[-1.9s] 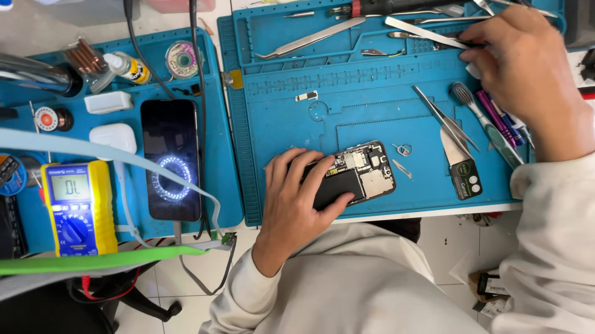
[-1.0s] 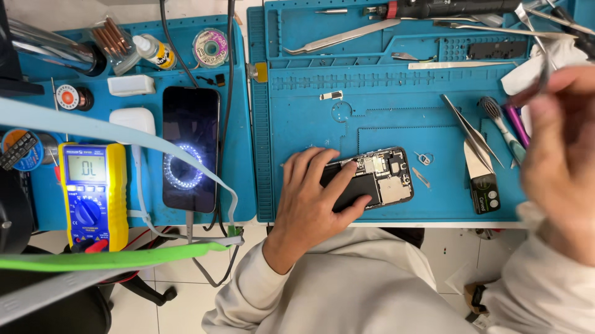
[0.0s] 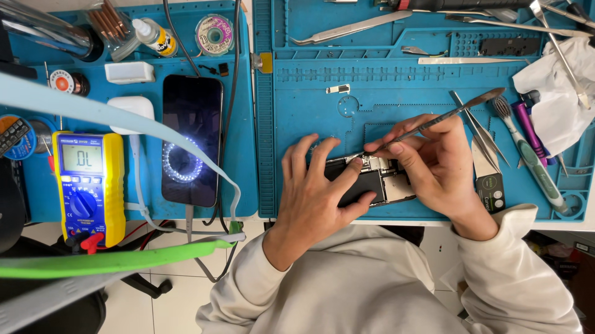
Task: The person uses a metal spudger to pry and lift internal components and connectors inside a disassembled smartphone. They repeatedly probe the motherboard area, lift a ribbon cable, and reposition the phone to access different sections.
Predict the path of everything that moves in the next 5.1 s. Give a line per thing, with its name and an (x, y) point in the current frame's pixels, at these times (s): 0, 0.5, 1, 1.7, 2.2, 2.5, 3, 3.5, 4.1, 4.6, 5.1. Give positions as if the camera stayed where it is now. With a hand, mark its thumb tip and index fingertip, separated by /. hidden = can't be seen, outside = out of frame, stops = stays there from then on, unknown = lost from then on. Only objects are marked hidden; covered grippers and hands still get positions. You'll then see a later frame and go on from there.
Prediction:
double-ended metal spudger: (433, 122) (453, 100) (470, 97) (475, 96) (475, 94) (478, 91) (473, 91) (464, 90) (459, 92) (433, 124) (426, 125)
left hand: (373, 191)/(357, 164) (359, 163)/(358, 154) (348, 156)/(366, 159) (353, 152)/(360, 158) (350, 144)/(357, 144) (341, 130)/(345, 134) (358, 149)/(361, 153) (352, 157)/(374, 150) (360, 161)/(361, 158) (365, 178)/(362, 162) (362, 177)/(362, 162)
right hand: (398, 147)/(416, 136) (408, 133)/(436, 125) (421, 125)/(452, 119) (424, 128)/(451, 118) (425, 128)/(452, 117) (429, 123)/(457, 116) (427, 126)/(453, 114) (420, 131)/(443, 117) (417, 134)/(440, 122) (399, 150)/(418, 138) (392, 149)/(410, 135)

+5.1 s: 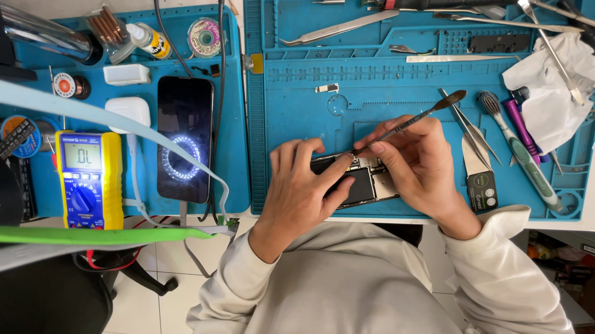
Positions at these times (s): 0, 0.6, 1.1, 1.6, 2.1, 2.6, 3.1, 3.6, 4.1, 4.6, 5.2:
double-ended metal spudger: (409, 122) (373, 147) (375, 159) (379, 152) (372, 147) (384, 153) (387, 157) (378, 151) (381, 149) (451, 96) (513, 71)
left hand: (349, 175)/(348, 160) (351, 177)/(348, 158) (353, 179)/(342, 160) (377, 165)/(367, 139) (370, 154)/(369, 144) (366, 156)/(386, 141) (380, 163)/(391, 139) (332, 144)/(339, 138) (345, 151)/(344, 152) (334, 151)/(349, 157) (343, 157)/(343, 167)
right hand: (377, 147)/(394, 133) (358, 159)/(357, 149) (351, 173)/(360, 159) (360, 157)/(361, 158) (369, 156)/(361, 150) (367, 158)/(369, 157) (365, 152)/(386, 159) (360, 163)/(357, 150) (364, 164)/(364, 149) (393, 134)/(410, 117) (482, 78)/(516, 66)

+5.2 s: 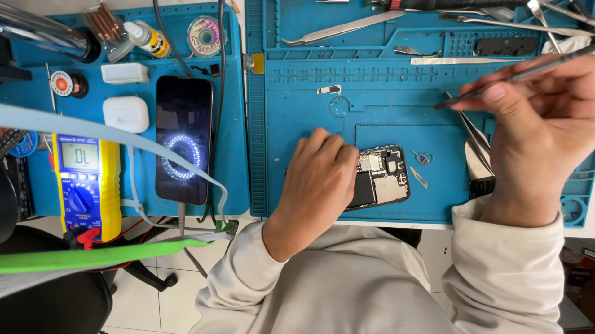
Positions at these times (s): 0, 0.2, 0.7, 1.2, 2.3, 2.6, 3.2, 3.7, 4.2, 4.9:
double-ended metal spudger: (521, 76) (553, 62) (556, 52) (523, 52) (411, 153) (404, 151) (417, 148) (447, 124) (410, 137) (393, 145)
left hand: (345, 159)/(344, 170) (347, 155)/(344, 170) (321, 148)/(320, 151) (361, 152)/(369, 144) (392, 155)/(378, 115) (387, 154)/(368, 118) (384, 181)/(373, 152) (398, 185)/(394, 153) (393, 183)/(387, 154) (356, 173)/(345, 158)
right hand: (489, 83)/(524, 72) (541, 60)/(556, 51) (554, 49)/(576, 36) (500, 59)/(522, 55) (403, 146)/(387, 145) (396, 150)/(389, 148) (418, 154)/(410, 150) (449, 130)/(447, 128) (412, 141)/(407, 138) (395, 152)/(395, 149)

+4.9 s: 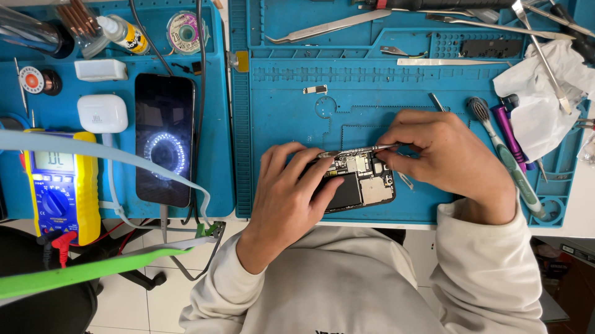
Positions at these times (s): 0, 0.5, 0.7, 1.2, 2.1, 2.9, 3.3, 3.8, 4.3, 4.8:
double-ended metal spudger: (379, 148) (453, 111) (479, 114) (457, 121) (457, 123) (452, 131) (456, 123) (456, 120) (453, 126) (452, 127)
left hand: (342, 176)/(331, 160) (372, 176)/(366, 156) (374, 177)/(368, 155) stops
right hand: (382, 154)/(382, 151) (434, 131)/(435, 119) (421, 140)/(429, 126) (411, 145)/(419, 133) (410, 148)/(417, 134) (410, 151)/(413, 138) (411, 148)/(416, 135) (412, 146)/(418, 134) (411, 150)/(416, 136) (410, 150)/(414, 136)

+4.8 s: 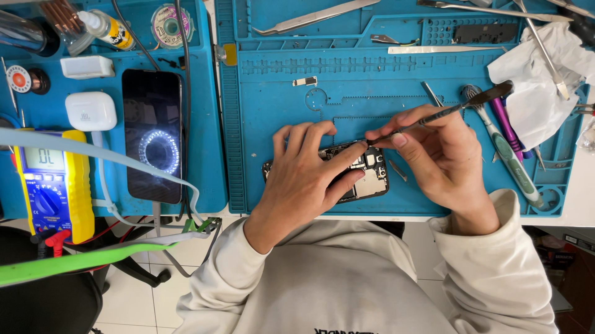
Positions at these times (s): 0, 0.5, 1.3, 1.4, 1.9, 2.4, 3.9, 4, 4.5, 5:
double-ended metal spudger: (441, 114) (442, 112) (444, 108) (443, 110) (443, 117) (444, 115) (394, 148) (388, 153) (405, 152) (423, 137)
left hand: (362, 168)/(361, 149) (362, 169)/(362, 148) (362, 168)/(363, 149) (363, 168)/(362, 148) (364, 167)/(366, 146) (364, 167)/(364, 148) (362, 170)/(356, 146) (360, 168)/(352, 146) (350, 157)/(358, 148) (349, 158)/(360, 147)
right hand: (399, 140)/(403, 125) (401, 137)/(406, 124) (402, 136)/(406, 123) (402, 137)/(404, 124) (402, 139)/(406, 129) (402, 139)/(405, 127) (383, 149)/(374, 143) (385, 148)/(374, 147) (385, 151)/(377, 148) (391, 146)/(382, 140)

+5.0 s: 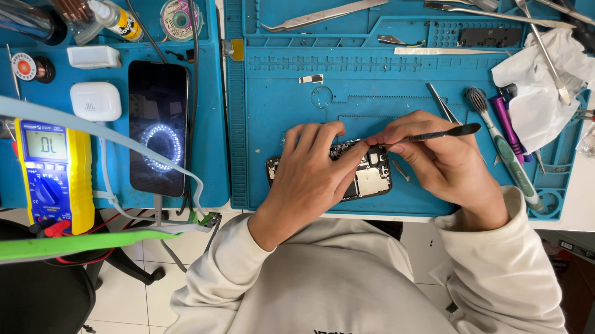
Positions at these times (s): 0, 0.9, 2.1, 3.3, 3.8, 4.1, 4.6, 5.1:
double-ended metal spudger: (428, 136) (437, 127) (439, 125) (452, 116) (437, 131) (434, 129) (440, 131) (468, 113)
left hand: (353, 156)/(365, 145) (356, 155)/(366, 145) (356, 153)/(365, 147) (354, 152)/(362, 146) (360, 150)/(364, 151) (360, 149)/(363, 151) (360, 150)/(364, 149) (363, 142)/(362, 149)
right hand: (396, 144)/(388, 138) (403, 141)/(407, 139) (404, 140)/(411, 142) (409, 138)/(405, 130) (403, 146)/(405, 133) (399, 149)/(413, 134) (400, 144)/(400, 133) (414, 134)/(414, 124)

